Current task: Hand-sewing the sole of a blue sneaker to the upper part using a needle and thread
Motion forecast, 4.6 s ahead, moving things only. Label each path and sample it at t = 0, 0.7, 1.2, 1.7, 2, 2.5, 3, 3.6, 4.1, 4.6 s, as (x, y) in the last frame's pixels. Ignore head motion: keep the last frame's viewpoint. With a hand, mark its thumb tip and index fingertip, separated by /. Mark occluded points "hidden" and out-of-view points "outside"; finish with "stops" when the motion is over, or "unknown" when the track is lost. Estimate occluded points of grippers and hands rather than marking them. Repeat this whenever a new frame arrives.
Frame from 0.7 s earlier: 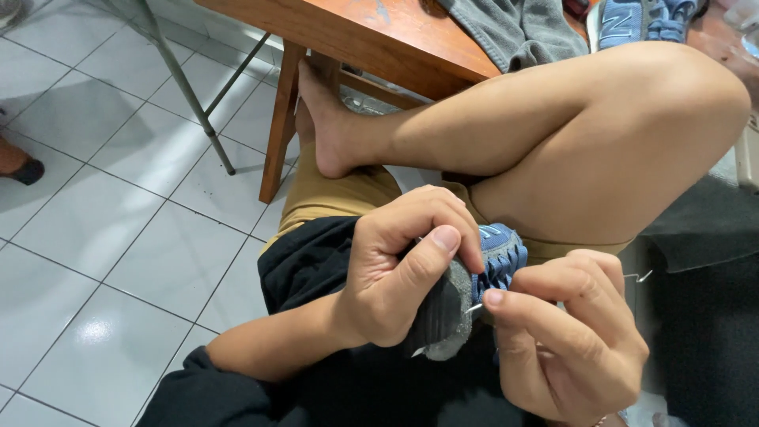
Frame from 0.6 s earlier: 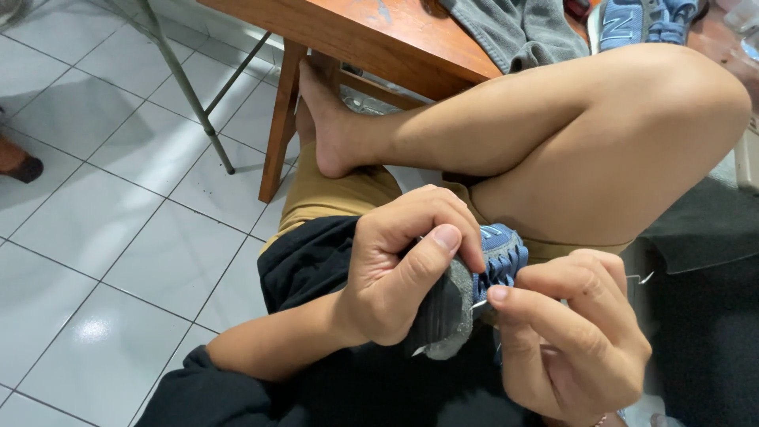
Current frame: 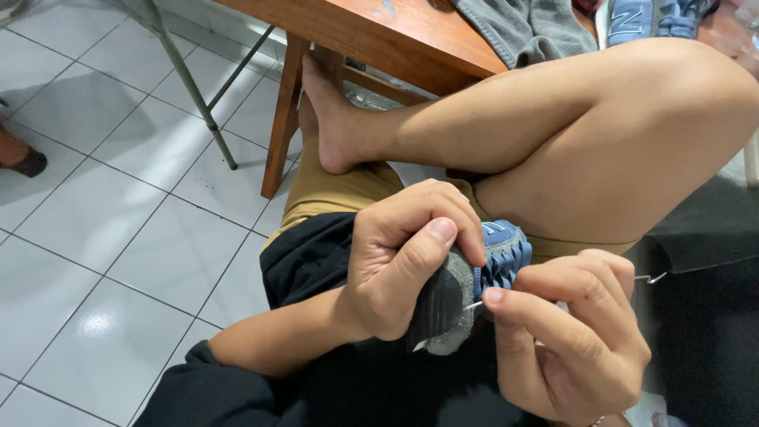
blue sneaker with dark sole: (463, 286) (459, 283) (459, 285) (459, 285) (459, 285) (459, 285) (457, 284) (457, 284) (457, 285) (458, 310)
thin bent metal wire needle: (477, 305) (467, 306) (466, 322) (473, 312) (477, 311) (478, 316) (475, 297) (478, 309) (479, 298) (484, 309)
left hand: (447, 222)/(477, 261) (436, 218)/(469, 255) (441, 226)/(468, 264) (442, 227)/(469, 265) (445, 227)/(469, 265) (446, 227)/(471, 264) (444, 227)/(470, 265) (444, 228)/(469, 265) (444, 226)/(470, 264) (461, 273)/(475, 304)
right hand: (505, 293)/(494, 293) (497, 297)/(485, 296) (491, 308)/(482, 308) (498, 301)/(489, 300) (506, 303)/(496, 297) (508, 301)/(495, 298) (502, 287)/(494, 285) (502, 298)/(494, 293) (505, 292)/(493, 285) (516, 298)/(506, 292)

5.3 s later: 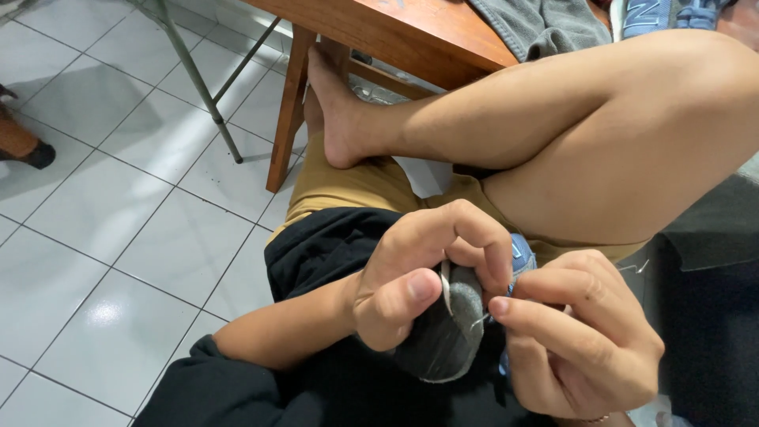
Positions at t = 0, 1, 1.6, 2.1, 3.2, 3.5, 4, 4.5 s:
thin bent metal wire needle: (483, 319) (477, 335) (479, 327) (472, 319) (473, 317) (473, 314) (470, 315) (478, 314)
left hand: (440, 278)/(499, 273) (442, 273)/(491, 263) (453, 281)/(494, 273) (452, 281)/(495, 273) (455, 277)/(494, 272) (454, 275)/(496, 268) (454, 272)/(490, 267) (450, 263)/(486, 259)
right hand: (522, 303)/(502, 304) (510, 308)/(490, 319) (509, 304)/(492, 309) (501, 302)/(485, 307) (509, 300)/(491, 302) (508, 296)/(489, 300) (509, 293)/(488, 301) (517, 296)/(496, 301)

